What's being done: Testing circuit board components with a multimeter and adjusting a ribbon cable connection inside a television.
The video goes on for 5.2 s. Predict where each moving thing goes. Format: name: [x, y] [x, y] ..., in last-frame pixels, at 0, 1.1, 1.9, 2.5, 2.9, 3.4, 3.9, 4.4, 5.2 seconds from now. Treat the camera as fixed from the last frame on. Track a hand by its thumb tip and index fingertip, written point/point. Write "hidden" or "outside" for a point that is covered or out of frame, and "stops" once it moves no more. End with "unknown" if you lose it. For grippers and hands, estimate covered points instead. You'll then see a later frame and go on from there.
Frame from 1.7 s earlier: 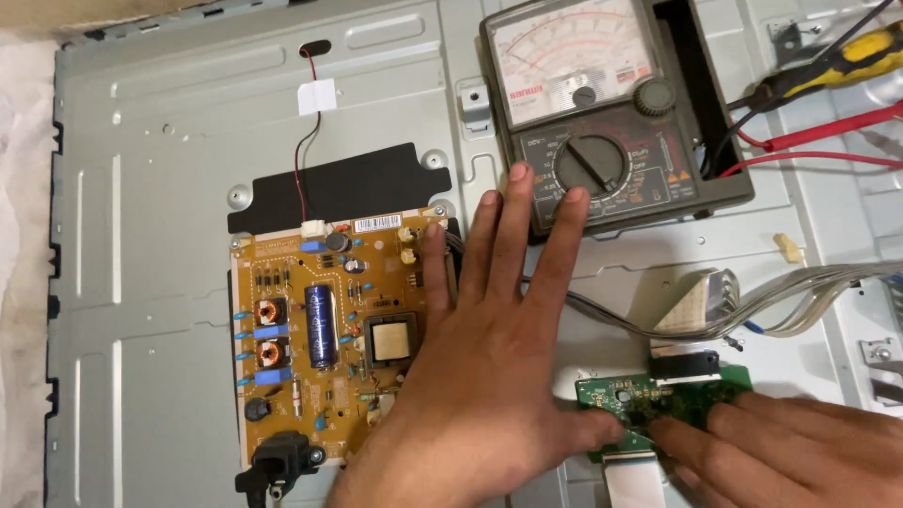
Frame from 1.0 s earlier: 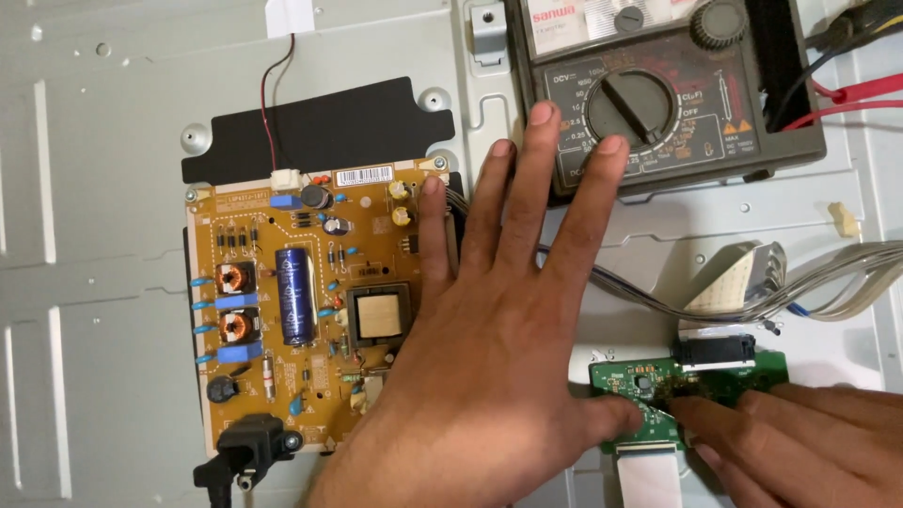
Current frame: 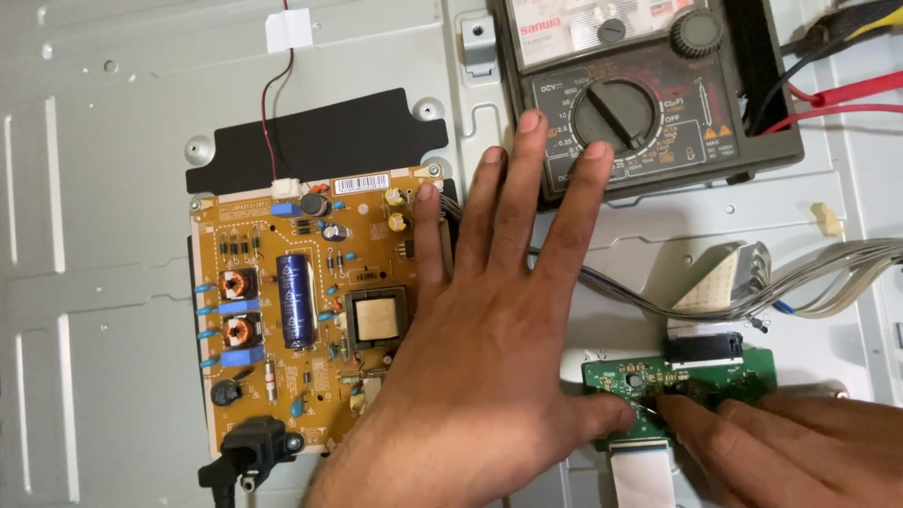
flat metal tweezers: [650, 409] [655, 409] [655, 406] [734, 408] [751, 386] [729, 405] [666, 428] [660, 425] [649, 413]
left hand: [617, 413]/[591, 151] [624, 412]/[594, 153] [619, 408]/[593, 155] [630, 428]/[602, 152] [631, 433]/[605, 162] [620, 399]/[591, 141] [620, 416]/[596, 143] [621, 413]/[589, 143] [631, 413]/[587, 144]
right hand: [688, 450]/[668, 411] [695, 455]/[670, 414] [691, 450]/[666, 418] [746, 438]/[719, 393] [730, 409]/[706, 366] [709, 417]/[695, 391] [686, 436]/[667, 405] [682, 426]/[663, 401] [678, 447]/[667, 412]

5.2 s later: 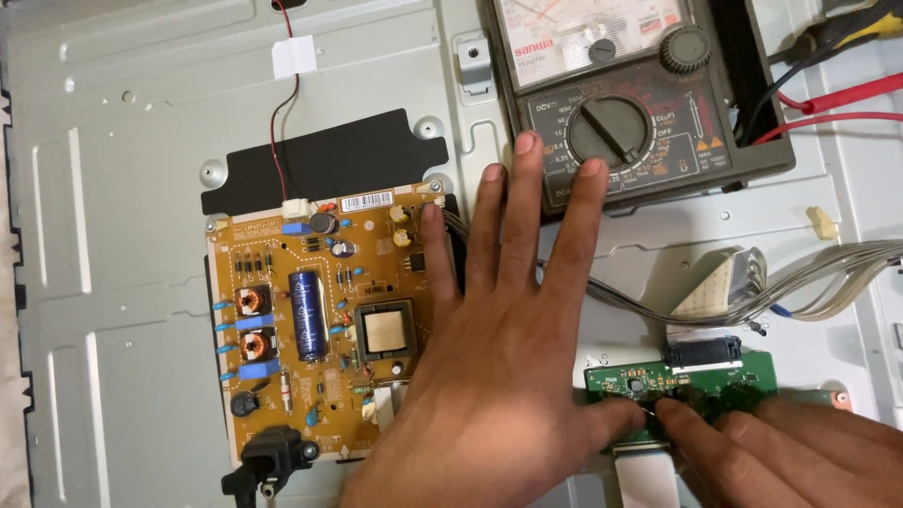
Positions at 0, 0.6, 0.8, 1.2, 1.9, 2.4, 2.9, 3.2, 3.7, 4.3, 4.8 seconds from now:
flat metal tweezers: [652, 413] [651, 412] [658, 413] [873, 416] [796, 417] [757, 435] [727, 430] [687, 438] [752, 431] outside [881, 410]
left hand: [634, 415]/[584, 166] [631, 412]/[590, 166] [633, 417]/[593, 164] [650, 414]/[592, 167] [618, 401]/[596, 166] [608, 396]/[591, 167] [616, 399]/[595, 162] [623, 403]/[598, 162] [628, 403]/[596, 166] [632, 389]/[604, 167] [639, 391]/[594, 163]
right hand: [681, 446]/[669, 413] [685, 438]/[659, 409] [710, 447]/[686, 405] [805, 335]/[810, 349] [815, 461]/[778, 360] [766, 468]/[733, 409] [725, 451]/[704, 424] [696, 445]/[704, 437] [740, 421]/[710, 357] outside [838, 419]/[801, 329]

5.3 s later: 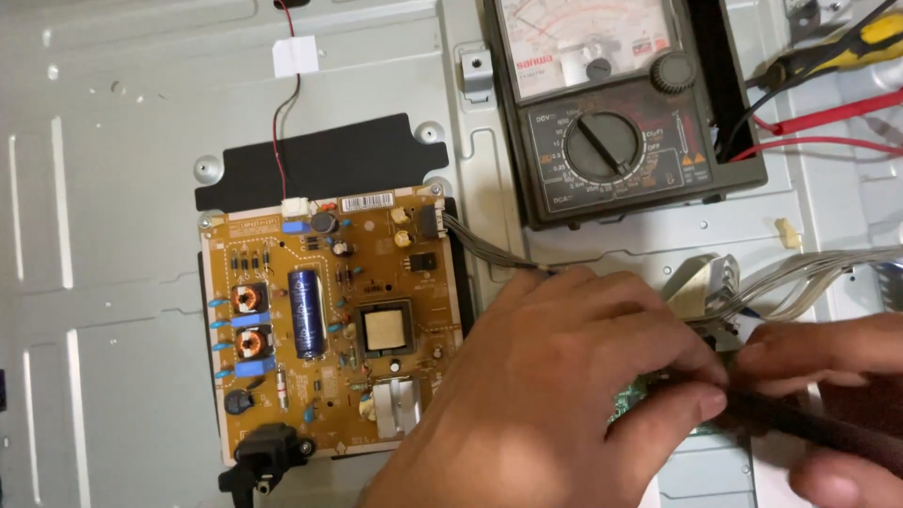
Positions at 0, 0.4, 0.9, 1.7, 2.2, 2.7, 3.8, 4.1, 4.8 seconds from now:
flat metal tweezers: [811, 426] [774, 434] [726, 444] [719, 453] [720, 452] [719, 452] [733, 448] stops
left hand: [702, 409]/[704, 390] [628, 361]/[644, 318] [587, 390]/[609, 211] [589, 394]/[609, 207] [586, 397]/[609, 211] [587, 395]/[610, 210] [592, 398]/[619, 211] stops
right hand: [798, 462]/[767, 348] [722, 440]/[718, 406] [665, 446]/[666, 420] [652, 441]/[656, 419] [650, 440]/[657, 423] [652, 446]/[653, 425] [659, 439]/[660, 418] stops

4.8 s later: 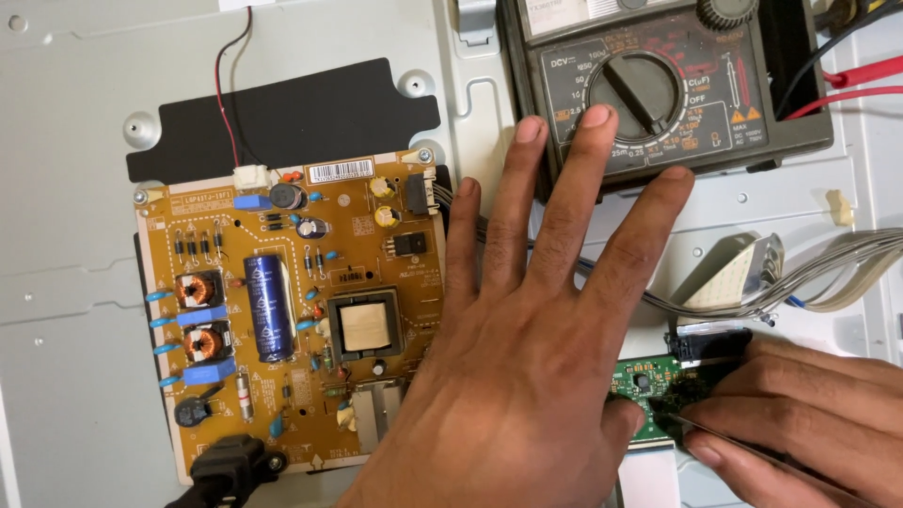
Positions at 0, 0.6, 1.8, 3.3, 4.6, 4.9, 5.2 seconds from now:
flat metal tweezers: [773, 460] [737, 463] [754, 457] [682, 429] stops
left hand: [614, 404]/[670, 180] [612, 404]/[666, 178] [608, 402]/[655, 181] stops

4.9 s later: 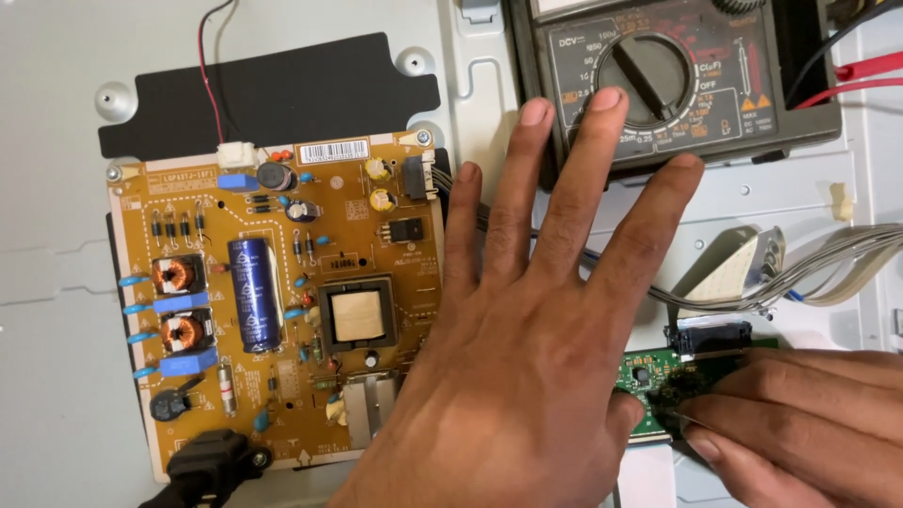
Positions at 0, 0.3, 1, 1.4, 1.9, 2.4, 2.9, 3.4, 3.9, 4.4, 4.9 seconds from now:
flat metal tweezers: [689, 421] [688, 419] [687, 419] [693, 421] [713, 427] [716, 417] [706, 424] [753, 420] hidden hidden hidden
right hand: [689, 434]/[687, 422] [684, 432]/[687, 420] [682, 434]/[679, 418] [686, 432]/[688, 415] [692, 432]/[690, 420] [697, 427]/[698, 406] [678, 433]/[692, 415] [733, 435]/[730, 401] [719, 421]/[720, 422] [695, 425]/[682, 431] [690, 427]/[685, 417]

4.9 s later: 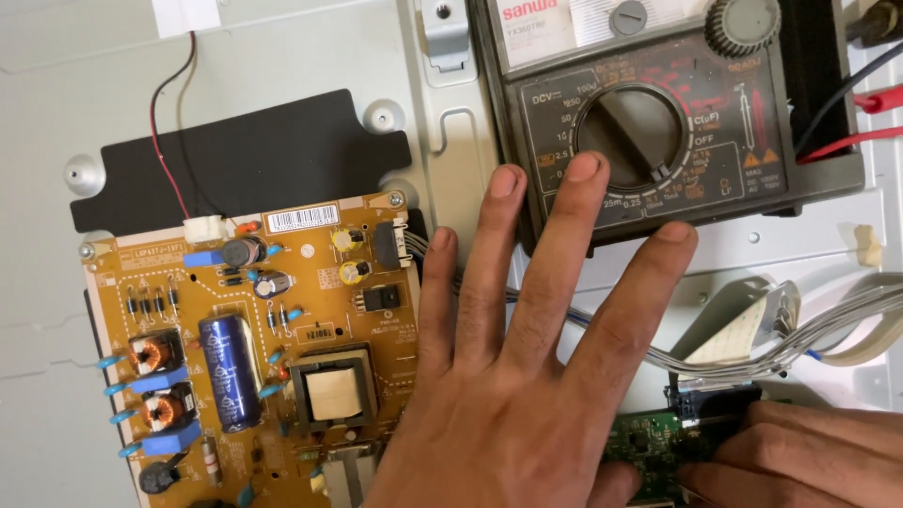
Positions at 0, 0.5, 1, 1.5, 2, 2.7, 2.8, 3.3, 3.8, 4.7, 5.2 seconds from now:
left hand: [622, 468]/[672, 237] [626, 472]/[683, 242] [625, 469]/[687, 240] [623, 467]/[692, 239] [624, 467]/[685, 240] [623, 464]/[683, 238] [623, 463]/[681, 242] [626, 467]/[684, 241] [627, 465]/[684, 241] [622, 470]/[683, 245] [626, 465]/[686, 236]
right hand: [693, 496]/[687, 485] [683, 501]/[687, 487] [672, 497]/[689, 489] outside/[684, 486] outside/[688, 488] [681, 501]/[695, 486] [684, 505]/[698, 490] outside/[686, 490] outside/[690, 499] outside/[691, 487] outside/[697, 492]

